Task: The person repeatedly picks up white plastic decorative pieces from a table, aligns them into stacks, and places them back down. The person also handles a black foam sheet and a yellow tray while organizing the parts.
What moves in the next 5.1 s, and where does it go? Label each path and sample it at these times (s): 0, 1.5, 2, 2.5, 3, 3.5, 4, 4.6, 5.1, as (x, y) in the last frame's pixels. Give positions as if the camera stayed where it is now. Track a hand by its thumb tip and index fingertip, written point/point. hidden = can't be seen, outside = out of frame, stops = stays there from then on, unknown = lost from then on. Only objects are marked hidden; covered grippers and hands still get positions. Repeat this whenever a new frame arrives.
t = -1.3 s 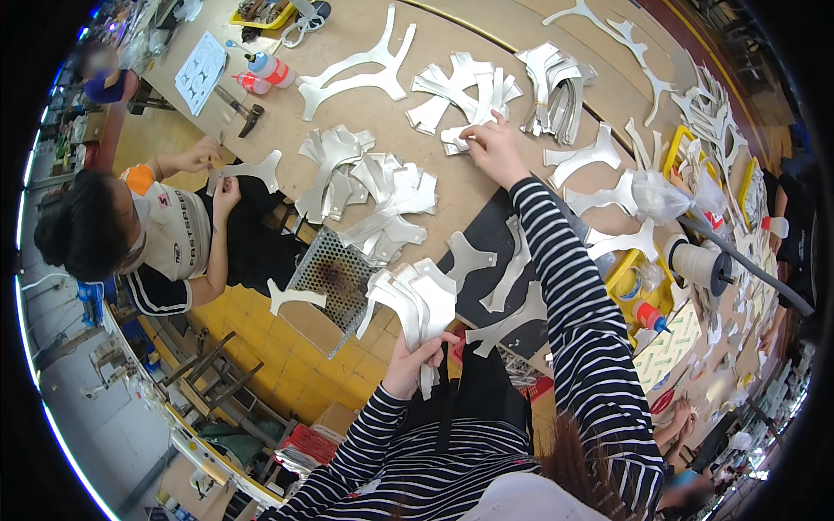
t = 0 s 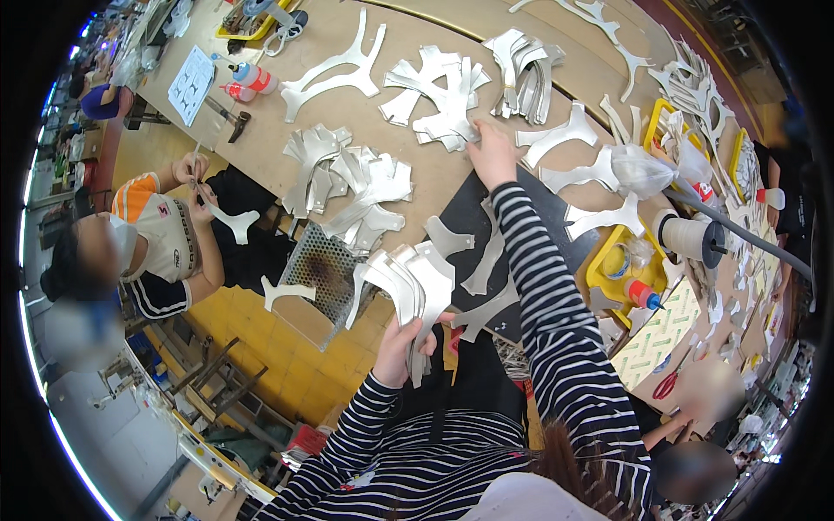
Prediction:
fanned bunch of white Y-shaped pieces: (414, 284) (393, 283) (448, 291) (480, 326) (493, 323) (507, 319) (501, 319) (504, 321) (512, 323)
left hand: (419, 316)/(432, 299) (399, 313)/(412, 295) (451, 330)/(459, 310) (481, 363)/(479, 341) unknown
right hand: (473, 144)/(477, 125) (446, 144)/(456, 114) (504, 305)/(507, 285) (516, 357)/(517, 354) (570, 367)/(574, 362) (556, 365)/(561, 357) (597, 334)/(614, 328) (593, 349)/(598, 348) (595, 351)/(604, 348)

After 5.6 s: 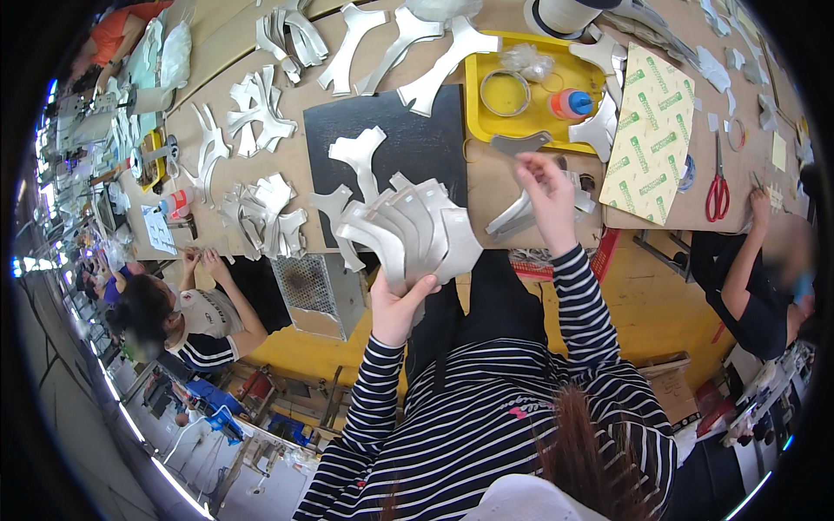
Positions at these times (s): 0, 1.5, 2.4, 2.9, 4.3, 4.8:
fanned bunch of white Y-shaped pieces: (407, 237) (417, 255) (415, 250) (414, 251) (380, 203) (378, 207)
left hand: (430, 277)/(415, 252) (432, 292)/(424, 266) (435, 289)/(429, 266) (433, 289)/(426, 265) (437, 242)/(402, 215) (430, 242)/(398, 215)
right hand: (519, 175)/(520, 158) (541, 155)/(545, 148) (536, 169)/(539, 157) (541, 160)/(536, 132) (466, 207)/(462, 189) (461, 223)/(465, 183)

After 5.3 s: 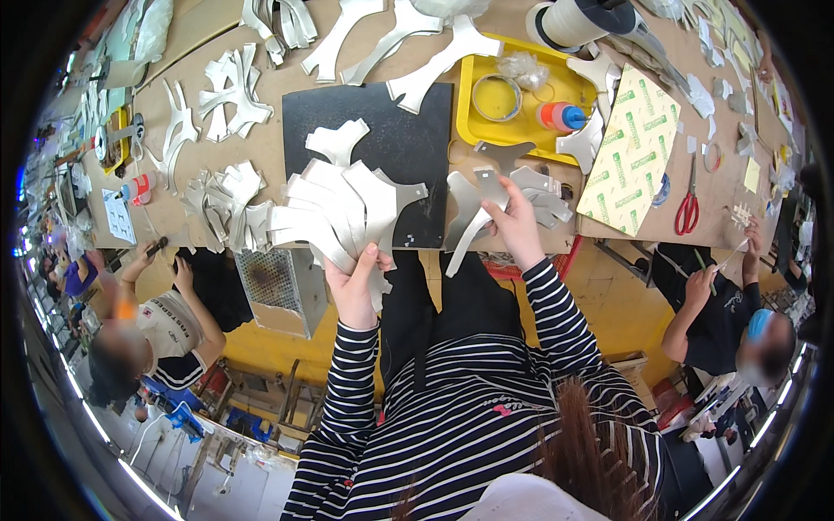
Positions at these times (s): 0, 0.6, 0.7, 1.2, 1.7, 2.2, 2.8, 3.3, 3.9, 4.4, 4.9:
fanned bunch of white Y-shaped pieces: (339, 215) (325, 225) (327, 223) (355, 215) (440, 199) (407, 205) (397, 210) (389, 206) (384, 216) (347, 231) (329, 242)
stack of grey-backed white Y-shaped pieces: (537, 198) (537, 198) (537, 198) (537, 198) (537, 198) (537, 198) (541, 207) (537, 205) (537, 205) (488, 195) (496, 188)
grey Y-shaped piece: (472, 208) (489, 174) (491, 170) (500, 162) (500, 162) (500, 162) (500, 162) (500, 162) (500, 162) hidden hidden
left hand: (372, 245)/(357, 230) (359, 254)/(342, 239) (360, 255)/(343, 239) (392, 253)/(373, 226) (491, 266)/(466, 217) (452, 260)/(426, 216) (442, 263)/(414, 222) (443, 257)/(416, 220) (433, 264)/(416, 234) (396, 260)/(373, 236) (371, 247)/(328, 223)
right hand: (485, 202)/(494, 177) (509, 180)/(511, 163) (510, 177)/(510, 164) (521, 225)/(527, 215) (515, 236)/(516, 215) (557, 193)/(559, 180) (577, 203)/(576, 200) (623, 252)/(626, 244) (489, 225)/(486, 206) (501, 168)/(502, 151) (523, 186)/(524, 171)

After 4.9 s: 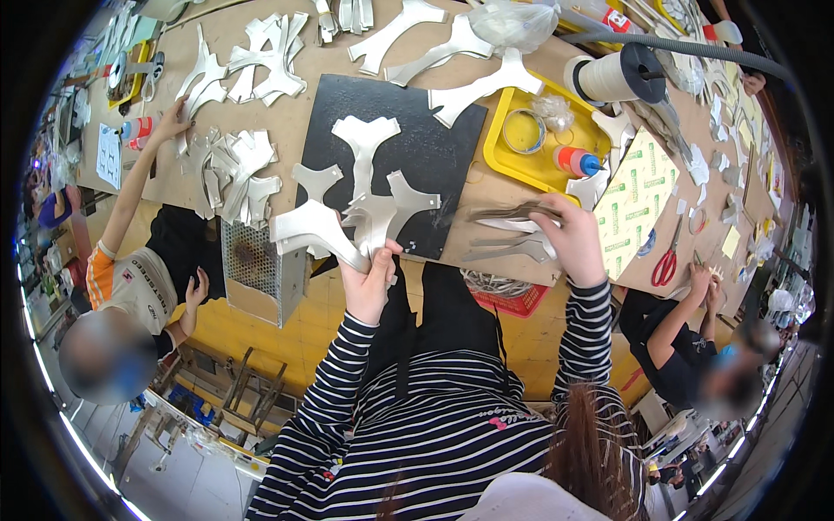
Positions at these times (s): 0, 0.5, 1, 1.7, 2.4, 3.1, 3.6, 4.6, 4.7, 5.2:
fanned bunch of white Y-shaped pieces: (341, 232) (428, 169) (375, 179) (370, 168) (374, 182) (340, 199) (249, 229) (267, 246) stops
stack of grey-backed white Y-shaped pieces: (519, 214) (465, 251) (421, 241) (393, 248) (405, 248) (377, 249) (386, 84) (269, 54) (271, 54) (242, 56)
left hand: (384, 245)/(343, 212) (455, 238)/(451, 191) (425, 249)/(406, 190) (412, 259)/(400, 192) (419, 265)/(412, 193) (372, 294)/(381, 217) (277, 246)/(274, 216) (290, 279)/(299, 249) stops
right hand: (536, 216)/(539, 204) (493, 255)/(479, 213) (446, 233)/(422, 164) (456, 250)/(428, 230) (438, 245)/(421, 207) (414, 234)/(404, 202) (390, 78)/(396, 61) (278, 42)/(290, 34) (283, 41)/(294, 33) (258, 44)/(260, 40)

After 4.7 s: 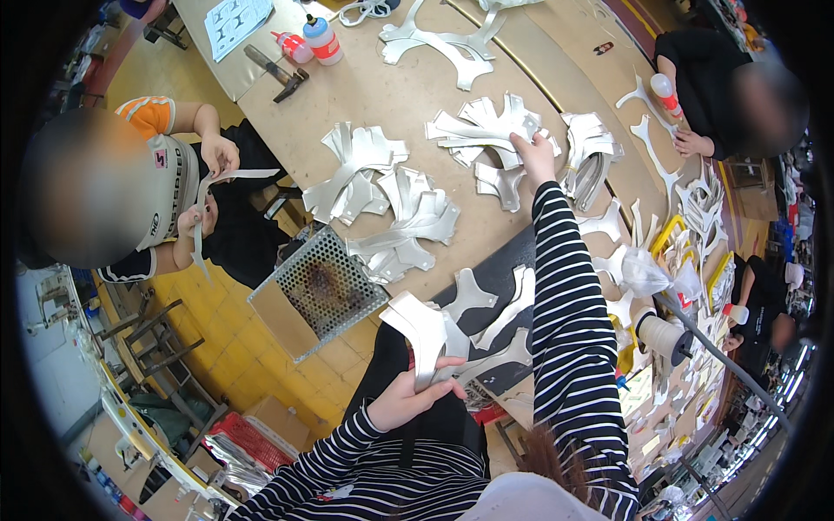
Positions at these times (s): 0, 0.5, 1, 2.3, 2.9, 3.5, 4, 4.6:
fanned bunch of white Y-shaped pieces: (425, 333) (428, 338) (438, 345) (426, 347) (433, 315) (515, 365) (495, 382) (506, 379)
stack of grey-backed white Y-shaped pieces: (489, 128) (506, 130) (528, 131) (487, 131) (485, 120) stops
left hand: (448, 386)/(464, 361) (454, 392)/(469, 367) (461, 400)/(478, 374) (448, 399)/(465, 374) (466, 354)/(462, 318) (516, 398)/(514, 397) (491, 411)/(485, 406) (501, 406)/(496, 400)
right hand: (512, 134)/(517, 132) (535, 146)/(532, 138) (535, 154)/(532, 148) (457, 130)/(448, 131) (543, 337)/(517, 353) (540, 392)/(531, 384) (510, 412)/(505, 412) (506, 425)/(522, 415)

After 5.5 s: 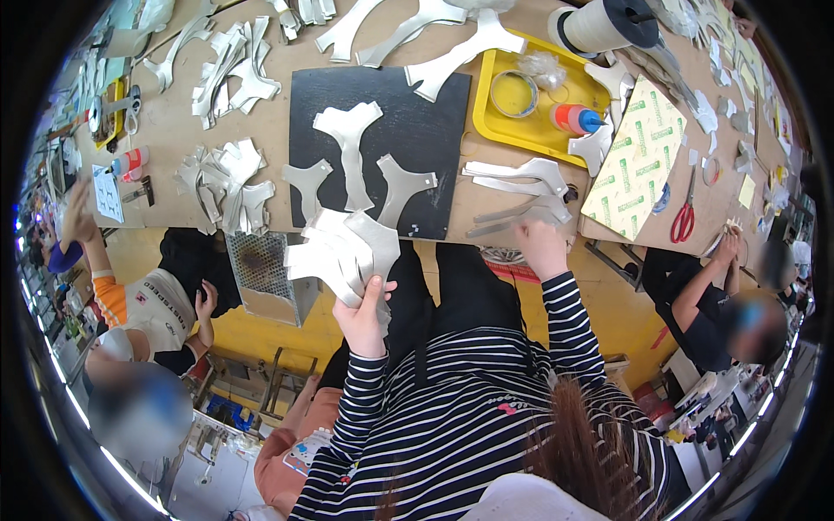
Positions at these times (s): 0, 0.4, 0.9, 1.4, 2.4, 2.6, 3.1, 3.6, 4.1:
fanned bunch of white Y-shaped pieces: (345, 254) (356, 248) (389, 240) (427, 257) (419, 252) (413, 254) (402, 243) (346, 200) (347, 205)
few grey-backed white Y-shaped pieces: (528, 176) (528, 176) (522, 175) (528, 171) (519, 172) (514, 174) (523, 183) (482, 275) (355, 244)
left hand: (376, 277)/(372, 269) (390, 278)/(389, 270) (419, 278)/(418, 270) (438, 299)/(439, 293) (435, 297)/(437, 282) (432, 296)/(434, 282) (427, 289)/(429, 267) (393, 241)/(408, 224) (373, 248)/(404, 220)
right hand: (512, 229)/(523, 222) (555, 186)/(564, 168) (561, 185)/(562, 175) (465, 232)/(458, 226) (545, 182)/(555, 177) (539, 192)/(544, 180) (552, 196)/(555, 180) (507, 239)/(511, 225) (350, 183)/(352, 158)

